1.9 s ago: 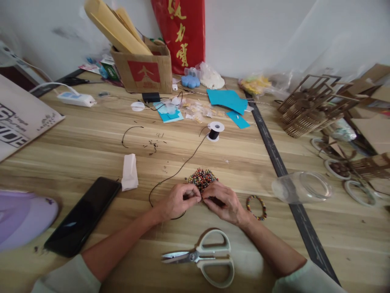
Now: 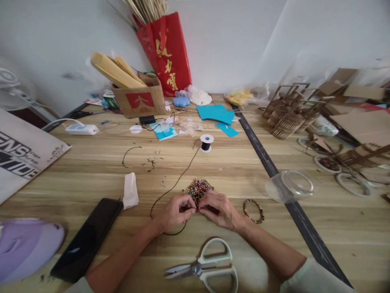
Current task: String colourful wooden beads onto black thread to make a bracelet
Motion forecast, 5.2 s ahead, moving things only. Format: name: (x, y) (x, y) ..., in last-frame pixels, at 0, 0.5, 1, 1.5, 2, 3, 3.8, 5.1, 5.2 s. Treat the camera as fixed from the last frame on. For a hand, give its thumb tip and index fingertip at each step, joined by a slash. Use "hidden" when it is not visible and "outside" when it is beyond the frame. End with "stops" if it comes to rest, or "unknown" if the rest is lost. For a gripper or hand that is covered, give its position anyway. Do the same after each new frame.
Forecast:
black thread: (153, 205) (154, 205) (153, 206) (152, 206) (153, 205) (149, 209) (151, 204) (146, 211) (145, 212)
small orange-red wooden bead: (197, 210) (198, 212) (197, 212) (189, 220) (179, 229) (179, 236) hidden hidden hidden
left hand: (197, 212)/(193, 212) (196, 214)/(195, 215) (196, 215)/(194, 213) (198, 219)/(194, 212) (189, 207)/(182, 213) (199, 215)/(194, 213) (172, 200)/(172, 201) (195, 210)/(191, 211) (196, 211)/(192, 212)
right hand: (199, 212)/(198, 211) (199, 215)/(199, 215) (199, 214)/(199, 216) (199, 217)/(196, 218) (201, 215)/(198, 216) (203, 212)/(201, 212) (206, 211)/(210, 218) (206, 210)/(204, 212) (208, 213)/(206, 216)

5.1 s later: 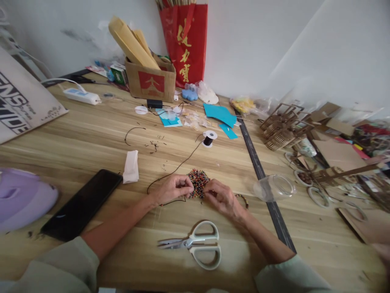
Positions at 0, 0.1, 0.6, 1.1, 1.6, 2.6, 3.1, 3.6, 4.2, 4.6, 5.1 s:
black thread: (150, 186) (149, 186) (149, 185) (148, 186) (151, 185) (153, 183) (153, 183) (152, 184) (153, 182) (171, 173) (172, 171)
left hand: (196, 192)/(191, 193) (197, 193)/(192, 194) (194, 188)/(189, 189) (196, 199)/(191, 199) (194, 195)/(194, 198) (194, 185)/(188, 188) (193, 184)/(188, 188) (192, 184)/(188, 188) (192, 182)/(187, 186) (189, 175)/(183, 181) (187, 172)/(181, 177)
right hand: (206, 194)/(203, 196) (206, 197)/(203, 199) (202, 204)/(201, 206) (200, 198)/(199, 200) (201, 198)/(198, 197) (199, 200)/(195, 201) (199, 196)/(194, 197) (193, 199)/(190, 199) (193, 195)/(189, 195) (194, 194)/(191, 196) (196, 194)/(193, 195)

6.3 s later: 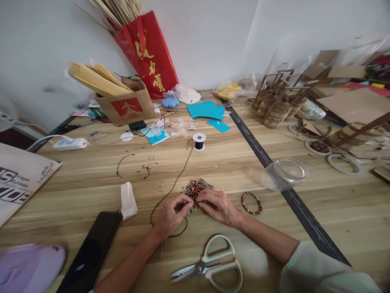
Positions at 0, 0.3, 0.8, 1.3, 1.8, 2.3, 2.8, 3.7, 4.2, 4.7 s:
left hand: (192, 204)/(191, 207) (192, 206)/(193, 208) (193, 207)/(195, 210) (192, 208)/(195, 211) (193, 209)/(196, 211) (193, 208)/(198, 209) (193, 208)/(195, 211) (192, 209)/(195, 211) (196, 216)/(197, 213) (194, 212)/(195, 215)
right hand: (199, 205)/(196, 204) (199, 206)/(196, 206) (199, 208)/(197, 208) (199, 209)/(196, 208) (199, 209)/(197, 209) (200, 208)/(198, 208) (200, 209)/(198, 208) (199, 210)/(198, 209) (200, 214)/(198, 216) (202, 212)/(200, 213)

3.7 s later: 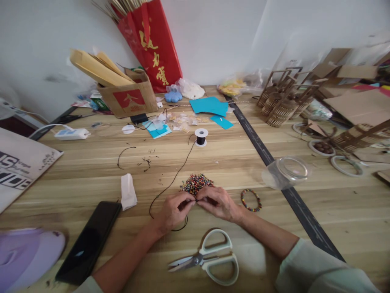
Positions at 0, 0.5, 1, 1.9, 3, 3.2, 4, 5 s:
small dark wooden bead: (196, 201) hidden hidden (183, 219) stops
left hand: (192, 202)/(194, 204) (195, 210)/(196, 206) (193, 205)/(194, 208) (189, 198)/(189, 200) stops
right hand: (198, 204)/(197, 203) (199, 208)/(197, 209) (201, 206)/(199, 207) (196, 208)/(195, 208) (196, 206)/(197, 207) (197, 206)/(197, 207) (195, 207)/(189, 206) (197, 205)/(193, 206)

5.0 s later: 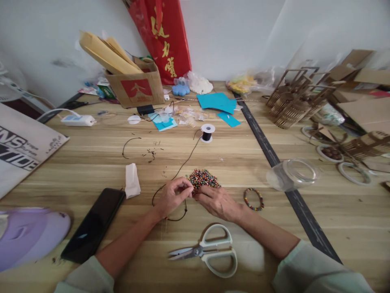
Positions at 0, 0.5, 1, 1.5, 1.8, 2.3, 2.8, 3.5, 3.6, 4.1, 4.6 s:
left hand: (193, 189)/(192, 191) (194, 191)/(193, 193) (196, 195)/(196, 198) stops

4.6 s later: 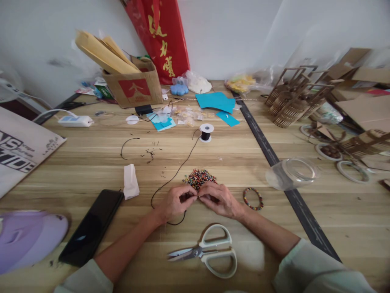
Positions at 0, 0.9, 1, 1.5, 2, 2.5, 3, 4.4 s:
small pale wooden bead: (198, 196) (199, 196) (199, 196) (199, 196) (191, 208) (183, 221) (178, 228) (178, 228)
left hand: (195, 199)/(197, 199) (197, 198)/(198, 196) (197, 198)/(198, 195) (196, 199)/(198, 193) (197, 202)/(196, 202) (200, 214)/(194, 217) (200, 213)/(197, 206) (193, 199)/(187, 199)

